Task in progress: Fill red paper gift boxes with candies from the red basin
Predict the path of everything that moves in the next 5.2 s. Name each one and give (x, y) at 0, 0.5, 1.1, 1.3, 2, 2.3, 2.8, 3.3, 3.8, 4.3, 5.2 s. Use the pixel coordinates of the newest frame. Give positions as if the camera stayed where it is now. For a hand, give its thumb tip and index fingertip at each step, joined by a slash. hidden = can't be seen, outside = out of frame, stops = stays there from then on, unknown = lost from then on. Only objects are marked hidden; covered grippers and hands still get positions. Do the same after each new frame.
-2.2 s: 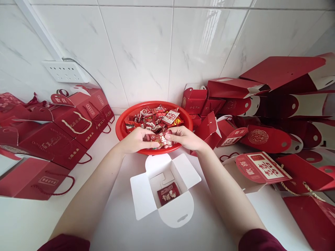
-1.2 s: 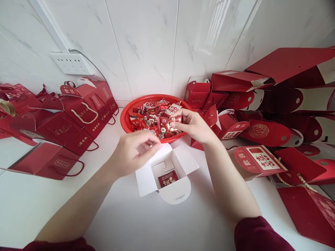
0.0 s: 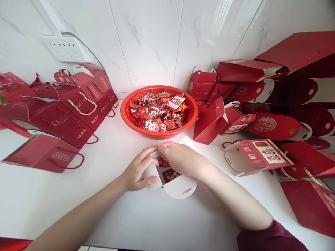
small red gift box with rounded flaps: (172, 172) (172, 172) (171, 172) (170, 171) (172, 165) (177, 170) stops
dark red snack packet with gold lettering: (164, 162) (166, 166) (164, 170) (164, 171) (174, 164) stops
left hand: (157, 178)/(159, 166) (158, 178)/(160, 166) (158, 178)/(160, 166) (158, 178)/(162, 160) (156, 169)/(161, 153) (152, 157)/(155, 143) (168, 118)/(164, 133) (163, 124)/(170, 130) (169, 124)/(166, 134) (170, 122)/(167, 132) (172, 123)/(176, 133)
right hand: (170, 157)/(166, 160) (174, 162)/(171, 168) (171, 168)/(170, 173) (171, 170)/(172, 174) (170, 122)/(172, 119) (171, 127)/(176, 121) (184, 120)/(184, 112) (185, 117)/(183, 122) (185, 110)/(186, 128) (186, 109)/(188, 134) (183, 126)/(181, 135)

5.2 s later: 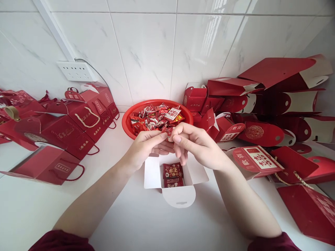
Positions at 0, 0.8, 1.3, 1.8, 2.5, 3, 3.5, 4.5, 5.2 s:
small red gift box with rounded flaps: (175, 176) (175, 176) (175, 176) (177, 175) (180, 176) (178, 175) (179, 175) (178, 177) (183, 177)
small red wrapped candy: (171, 137) (173, 150) hidden hidden hidden hidden hidden hidden hidden
left hand: (169, 133)/(173, 141) (166, 147)/(167, 146) (148, 147)/(147, 154) (152, 172)/(158, 166) (172, 165)/(172, 159) (170, 170)/(177, 158) (170, 168)/(167, 163) (170, 169)/(171, 164) (192, 196)/(183, 161)
right hand: (176, 135)/(176, 143) (176, 154)/(173, 153) (175, 177)/(169, 185) (216, 149)/(208, 152) (201, 187)/(180, 166) (193, 193)/(187, 177) (199, 197)/(187, 182) (193, 219)/(193, 202) (188, 178)/(195, 174)

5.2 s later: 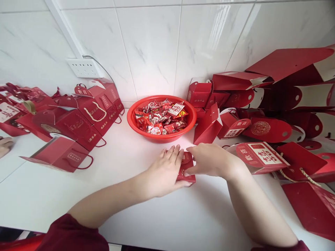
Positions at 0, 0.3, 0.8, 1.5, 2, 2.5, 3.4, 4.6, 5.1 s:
small red gift box with rounded flaps: (184, 168) (183, 165) (172, 166) (173, 163) (173, 161) (173, 161) (167, 162) outside (20, 139)
left hand: (192, 185)/(185, 153) (193, 183)/(187, 151) (173, 179)/(172, 152) (174, 175)/(173, 155) (172, 173)/(173, 153) (173, 174)/(172, 152) (162, 167)/(168, 153) outside (22, 136)/(2, 123)
right hand: (189, 169)/(196, 165) (184, 167)/(187, 159) (183, 178)/(178, 157) (177, 171)/(175, 158) (180, 167)/(177, 157) (180, 167)/(176, 160) (176, 170)/(173, 158) (176, 171)/(170, 163) (176, 170)/(170, 163)

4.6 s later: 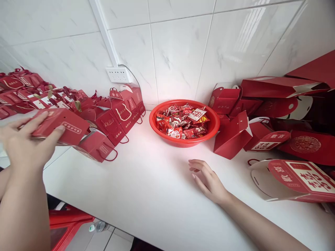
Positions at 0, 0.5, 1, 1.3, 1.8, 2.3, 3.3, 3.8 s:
small red gift box with rounded flaps: (60, 127) (74, 129) (102, 152) (147, 175) (146, 172) (146, 171) (155, 161) (156, 161)
left hand: (63, 128)/(42, 112) (75, 126)/(64, 115) (102, 161)/(102, 140) (143, 187)/(151, 171) (87, 143)/(87, 141) (100, 138)/(89, 129) (96, 143)/(96, 129) (98, 142)/(95, 129)
right hand: (195, 176)/(189, 167) (195, 175)/(189, 167) (174, 187)/(169, 164) (148, 193)/(139, 166) (149, 187)/(141, 169) (150, 188)/(142, 169) (166, 168)/(158, 159) (162, 176)/(158, 160)

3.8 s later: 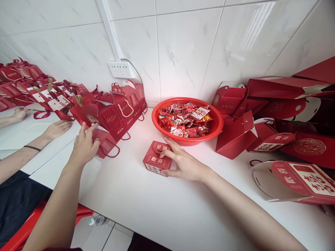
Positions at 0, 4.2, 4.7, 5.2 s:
small red gift box with rounded flaps: (159, 159) (83, 129) stops
left hand: (99, 138)/(96, 125) (81, 148)/(45, 138) (172, 138)/(175, 126) unknown

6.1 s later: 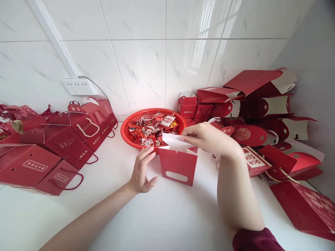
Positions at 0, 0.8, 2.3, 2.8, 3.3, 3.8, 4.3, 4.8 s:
red paper gift pouch with oval window: (178, 162) (167, 178) (164, 184) stops
large red and white snack packet: hidden hidden (161, 130) (156, 126) (156, 130) (154, 124) (163, 138) (158, 138)
left hand: (156, 174)/(154, 154) (159, 172)/(166, 171) (159, 138)/(158, 141) (158, 135)/(157, 137) (158, 135)/(158, 136) (155, 129)/(155, 124) (161, 143)/(160, 130) (164, 147)/(163, 140)
right hand: (182, 138)/(189, 146) (154, 132)/(156, 137) (170, 119)/(176, 127) (160, 131)/(162, 135) (159, 133)/(162, 136) (159, 132)/(158, 132) (166, 135)/(162, 135) (160, 139)/(162, 139)

